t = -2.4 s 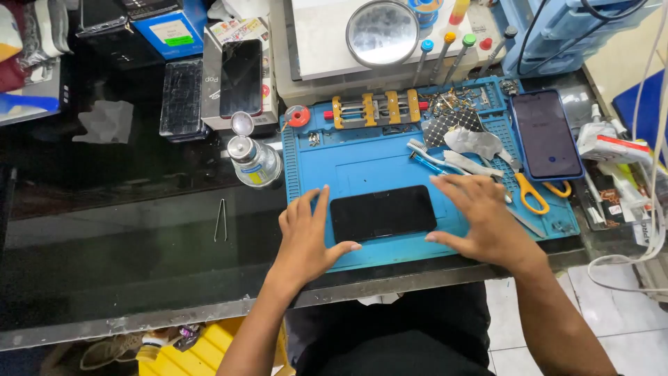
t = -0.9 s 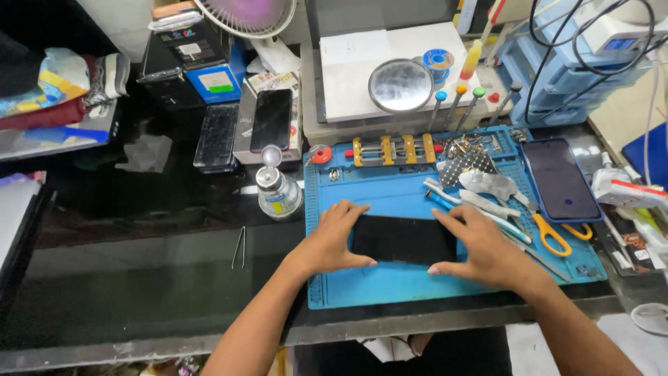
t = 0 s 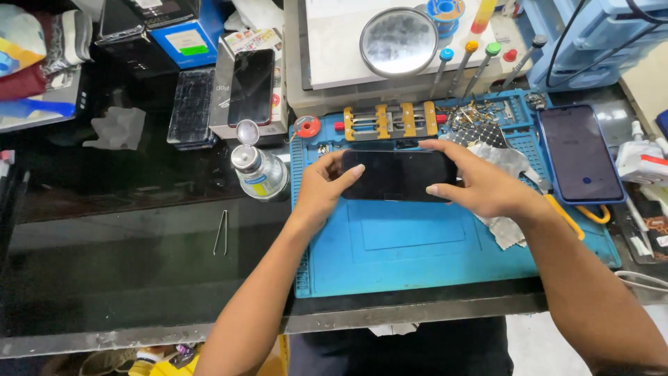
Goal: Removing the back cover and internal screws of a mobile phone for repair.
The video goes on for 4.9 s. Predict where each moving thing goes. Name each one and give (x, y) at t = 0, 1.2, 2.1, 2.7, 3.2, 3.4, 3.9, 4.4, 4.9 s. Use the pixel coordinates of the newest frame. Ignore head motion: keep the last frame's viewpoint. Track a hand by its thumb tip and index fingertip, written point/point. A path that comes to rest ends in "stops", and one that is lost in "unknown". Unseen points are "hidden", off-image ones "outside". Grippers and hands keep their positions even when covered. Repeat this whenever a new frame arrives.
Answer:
black smartphone: (399, 174) (412, 173) (397, 171) (399, 175) (396, 188) (395, 189) (388, 178) (397, 180) (394, 183)
left hand: (365, 168)/(358, 152) (364, 188)/(361, 167) (351, 171)/(333, 134) (361, 184)/(368, 172) (371, 191)/(374, 181) (371, 193)/(375, 183) (359, 182)/(352, 157) (373, 205)/(370, 176) (368, 199)/(373, 181)
right hand: (430, 189)/(422, 141) (445, 185)/(446, 169) (428, 191)/(418, 164) (423, 201)/(413, 169) (431, 193)/(423, 175) (426, 197)/(419, 178) (435, 178)/(430, 165) (450, 167)/(432, 151) (462, 145)/(451, 140)

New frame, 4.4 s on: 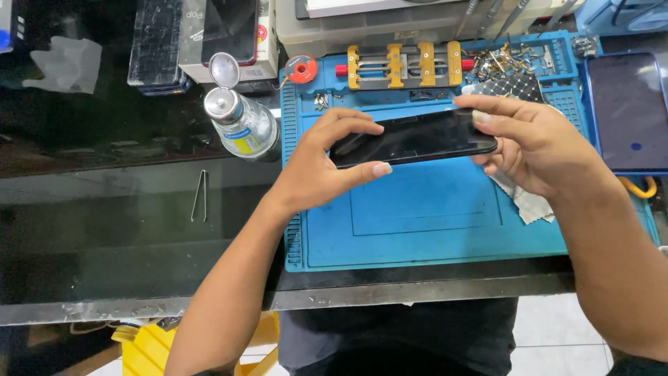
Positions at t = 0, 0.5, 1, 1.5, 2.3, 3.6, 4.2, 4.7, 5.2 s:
black smartphone: (413, 138) (410, 141) (409, 159) (407, 159) (407, 160) (409, 152) (410, 153) (401, 137) (401, 132)
flat metal pry tool: hidden hidden hidden hidden hidden (540, 144) (513, 146) (491, 147) (483, 163)
small gray cleaning cloth: hidden hidden (524, 147) (522, 143) (569, 133) stops
left hand: (385, 168)/(382, 132) (378, 160)/(384, 138) (382, 181)/(388, 150) (381, 181)/(385, 148) (380, 182)/(386, 149) (386, 168)/(383, 148) (385, 172)/(380, 147) (369, 132)/(372, 141) (351, 118)/(371, 109)
right hand: (479, 121)/(457, 102) (495, 94)/(479, 89) (574, 88)/(576, 86) (511, 136)/(507, 124) (485, 145)/(467, 124) (529, 86)/(527, 72) (487, 129)/(481, 118) (515, 90)/(500, 83) (488, 122)/(472, 92)

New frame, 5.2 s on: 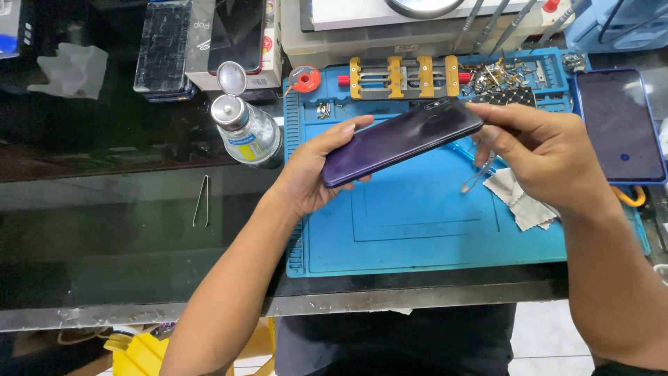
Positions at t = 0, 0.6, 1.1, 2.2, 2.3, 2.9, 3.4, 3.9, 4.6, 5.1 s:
black smartphone: (402, 142) (406, 139) (406, 143) (423, 146) (420, 140) (419, 140) (407, 150) (395, 153) (405, 159) (405, 153)
flat metal pry tool: (481, 172) (481, 163) (480, 161) (478, 169) (477, 164) (467, 160) (507, 143) hidden hidden hidden
left hand: (354, 128)/(372, 119) (361, 135)/(380, 125) (382, 155)/(399, 129) (375, 155)/(385, 141) (372, 148)/(379, 131) (374, 150)/(371, 127) (381, 164)/(326, 117) (388, 167)/(369, 141) (387, 170)/(364, 157) (380, 173)/(360, 169)
right hand: (485, 134)/(470, 105) (483, 124)/(477, 106) (478, 122)/(473, 106) (503, 129)/(496, 117) (497, 125)/(491, 112) (485, 118)/(477, 108) (529, 91)/(532, 76) (444, 164)/(456, 115) (441, 158)/(448, 139) (457, 150)/(475, 151)

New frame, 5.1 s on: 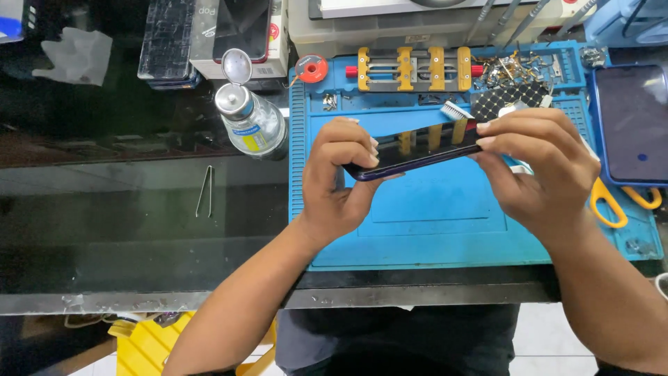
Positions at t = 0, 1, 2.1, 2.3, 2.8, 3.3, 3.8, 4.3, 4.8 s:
black smartphone: (415, 148) (436, 166) (427, 139) (487, 87) (378, 120) (381, 120) (379, 117) (382, 117) (385, 117)
left hand: (390, 168)/(368, 164) (414, 182)/(416, 180) (407, 180)/(417, 182) (412, 202)/(442, 160) (413, 147)/(338, 77) (415, 150)/(337, 82) (421, 154)/(327, 76) (419, 154)/(334, 79) (418, 155)/(338, 77)
right hand: (470, 146)/(489, 147) (444, 203)/(467, 193) (457, 185)/(420, 138) (462, 171)/(468, 124) (427, 208)/(411, 169) (426, 197)/(414, 161) (430, 190)/(419, 153) (434, 197)/(444, 122) (435, 197)/(449, 118)

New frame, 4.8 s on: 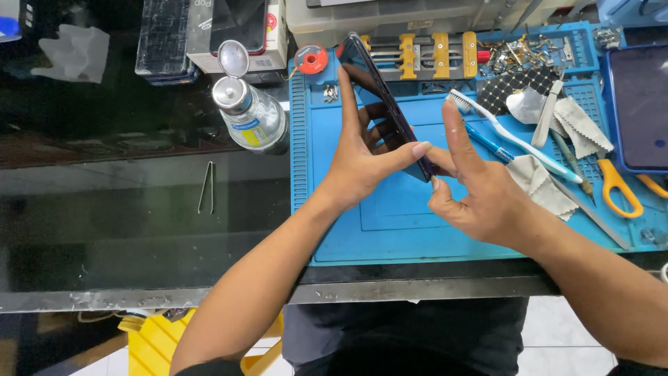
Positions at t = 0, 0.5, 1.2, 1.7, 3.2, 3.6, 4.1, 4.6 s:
black smartphone: (386, 108) (391, 109) (437, 122) (440, 138) (375, 111) (382, 115) (373, 108) (381, 100)
purple-black phone back cover: hidden hidden hidden hidden (485, 78) (554, 41) (560, 66) (536, 87)
left hand: (421, 146)/(337, 68) (425, 160)/(354, 61) (416, 184)/(405, 83) (426, 198)/(421, 96) (381, 128)/(387, 108) (395, 137)/(401, 118) (375, 119)/(378, 100) (375, 120)/(376, 93)
right hand: (439, 190)/(453, 107) (445, 174)/(465, 94) (497, 120)/(489, 88) (507, 112)/(488, 85) (495, 116)/(484, 76) (574, 55)/(607, 19) (599, 62)/(611, 25) (570, 81)/(599, 44)

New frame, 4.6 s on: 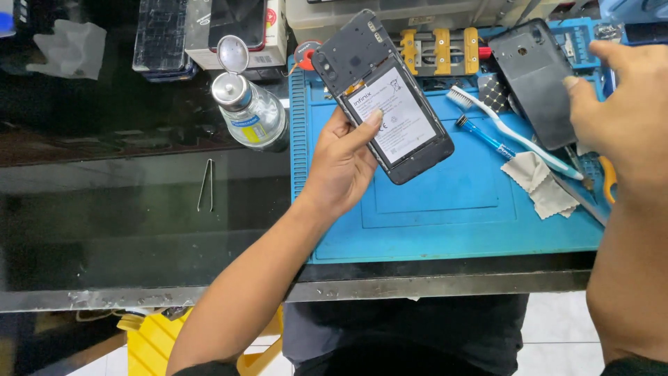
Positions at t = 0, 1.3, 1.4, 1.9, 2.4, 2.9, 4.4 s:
black smartphone: (382, 97) (417, 172) (418, 172) (418, 175) (419, 177) (417, 178) (414, 179)
blue precision screwdriver: (486, 139) (486, 139) (486, 139) (469, 126) (496, 95) (562, 89) (542, 141)
left hand: (376, 117)/(377, 90) (378, 208)/(388, 141) (378, 208)/(388, 141) (381, 212)/(391, 147) (378, 215)/(397, 151) (375, 218)/(393, 149) (353, 220)/(361, 156)
right hand: (571, 77)/(600, 40) (475, 149)/(460, 126) (506, 117)/(500, 102) (477, 139)/(477, 126) (498, 112)/(499, 90) (584, 58)/(568, 51) (528, 158)/(529, 138)

